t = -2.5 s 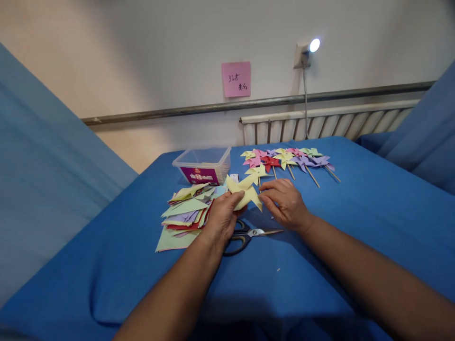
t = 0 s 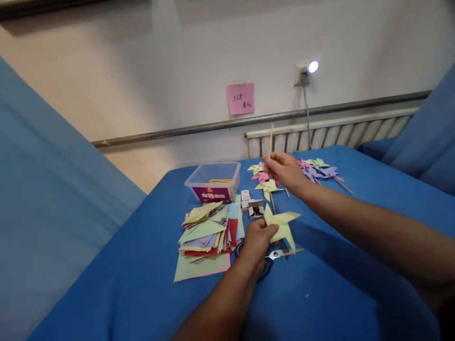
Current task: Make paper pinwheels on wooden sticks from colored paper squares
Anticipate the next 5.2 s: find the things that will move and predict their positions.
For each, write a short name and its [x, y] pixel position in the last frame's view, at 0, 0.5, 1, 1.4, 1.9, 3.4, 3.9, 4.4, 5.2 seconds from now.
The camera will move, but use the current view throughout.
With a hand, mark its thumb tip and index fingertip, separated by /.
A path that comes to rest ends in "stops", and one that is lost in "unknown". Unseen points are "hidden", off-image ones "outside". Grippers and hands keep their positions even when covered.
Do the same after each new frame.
yellow paper pinwheel: [280, 225] [272, 192] [274, 190] [267, 190] [285, 192] [289, 196] stops
wooden stick: [271, 147] [309, 198] [297, 231] [307, 227] [308, 218] [308, 222] stops
left hand: [281, 226]/[281, 227] [274, 195]/[270, 194] [274, 191]/[271, 191] [269, 192]/[264, 192] [289, 197]/[285, 198] [291, 198]/[284, 205] [291, 198]/[284, 204] unknown
right hand: [263, 161]/[263, 162] [309, 198]/[300, 204] [286, 217]/[282, 221] [294, 205]/[291, 212] [301, 201]/[299, 208] [296, 209]/[299, 210] [297, 209]/[298, 209] [296, 211]/[299, 212] [298, 211]/[302, 213]

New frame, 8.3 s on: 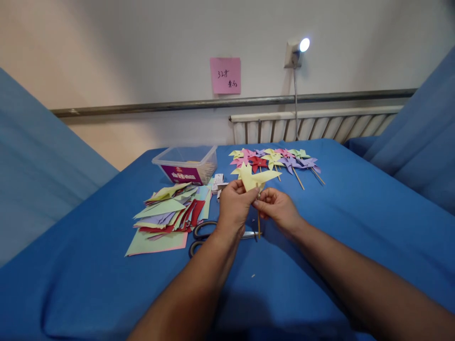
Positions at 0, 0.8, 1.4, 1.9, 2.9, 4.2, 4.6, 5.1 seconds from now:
yellow paper pinwheel: [255, 182] [263, 187] [261, 188] [263, 189] [262, 191] [264, 192] [248, 177] [248, 172]
wooden stick: [259, 213] [264, 214] [262, 216] [263, 218] [264, 221] [266, 223] [256, 207] [260, 199]
left hand: [261, 190]/[253, 182] [271, 192]/[259, 188] [268, 194]/[258, 186] [267, 194]/[258, 188] [265, 196]/[259, 192] [267, 196]/[261, 190] [251, 181]/[244, 179] [245, 175]/[245, 176]
right hand: [253, 200]/[262, 201] [264, 188]/[264, 184] [262, 189]/[261, 184] [263, 189]/[260, 185] [261, 190]/[259, 187] [263, 191]/[260, 186] [255, 198]/[253, 200] [256, 196]/[258, 200]

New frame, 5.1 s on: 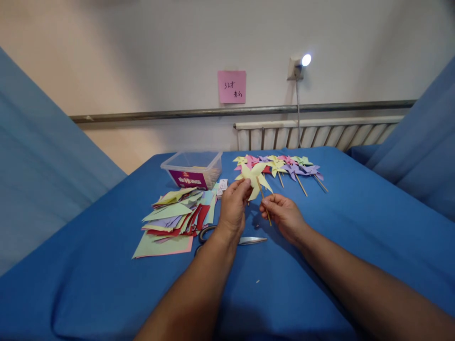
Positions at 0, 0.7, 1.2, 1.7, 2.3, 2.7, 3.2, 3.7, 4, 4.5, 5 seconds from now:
yellow paper pinwheel: [255, 177] [256, 178] [252, 185] [254, 185] [261, 189] [257, 188] [257, 187] [267, 196] stops
wooden stick: [265, 204] [264, 204] [261, 213] [262, 215] [269, 213] [266, 216] [261, 215] [261, 224] [259, 221] [269, 224] [262, 223]
left hand: [251, 180]/[251, 181] [250, 181]/[247, 181] [254, 183]/[248, 189] [256, 184]/[250, 188] [263, 189]/[258, 190] [260, 186]/[255, 190] [261, 187]/[254, 190] [272, 195]/[267, 198] [270, 194]/[261, 199] [268, 190]/[266, 195] [271, 194]/[265, 197]
right hand: [262, 201]/[263, 205] [263, 201]/[261, 208] [258, 207]/[256, 213] [258, 207]/[258, 205] [265, 197]/[269, 197] [265, 197]/[269, 190] [278, 188]/[272, 188] [275, 188]/[277, 194] [273, 191]/[269, 191] [272, 193]/[269, 187] [275, 189]/[271, 188]

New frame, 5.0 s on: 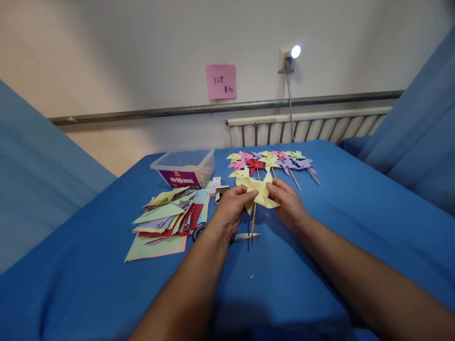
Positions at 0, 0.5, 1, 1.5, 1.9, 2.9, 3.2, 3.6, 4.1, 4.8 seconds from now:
yellow paper pinwheel: [259, 191] [264, 197] [247, 185] [246, 186] [249, 186] [251, 187] [252, 188] stops
wooden stick: [254, 220] [254, 224] [253, 209] [257, 208] [260, 209] [256, 213] [253, 214] [250, 216] stops
left hand: [262, 191]/[256, 194] [266, 196]/[261, 195] [248, 185]/[244, 185] [247, 186]/[243, 183] [254, 189]/[250, 185] [256, 190]/[251, 188] [258, 190]/[251, 191] [259, 189]/[253, 191] [263, 192]/[256, 194] [258, 194]/[253, 194]
right hand: [266, 186]/[262, 184] [270, 184]/[262, 186] [267, 183]/[262, 191] [264, 191]/[268, 184] [256, 197]/[257, 198] [258, 194]/[261, 197] [257, 194]/[261, 197] [256, 194]/[263, 189] [259, 191]/[259, 189] [262, 189]/[267, 183]

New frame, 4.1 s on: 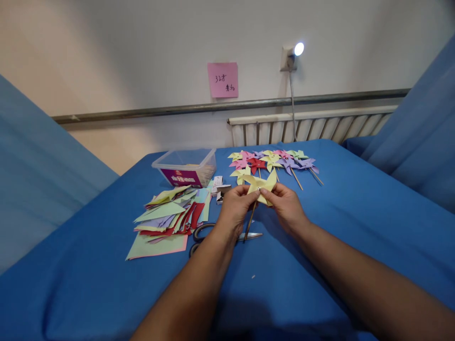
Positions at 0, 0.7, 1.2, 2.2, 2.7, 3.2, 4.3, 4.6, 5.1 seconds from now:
left hand: [265, 191]/[258, 193] [260, 193]/[255, 193] [261, 192]/[261, 193] [263, 189]/[261, 191] [263, 189]/[261, 191] [258, 190]/[255, 192] [255, 189]/[250, 189] [257, 191]/[253, 190] [260, 195]/[254, 195]
right hand: [261, 190]/[261, 188] [264, 188]/[269, 182] [265, 192]/[262, 191] [265, 192]/[263, 192] [264, 192]/[263, 193] [265, 189]/[267, 189] [265, 194]/[264, 181] [268, 192]/[259, 182] [264, 194]/[258, 194]

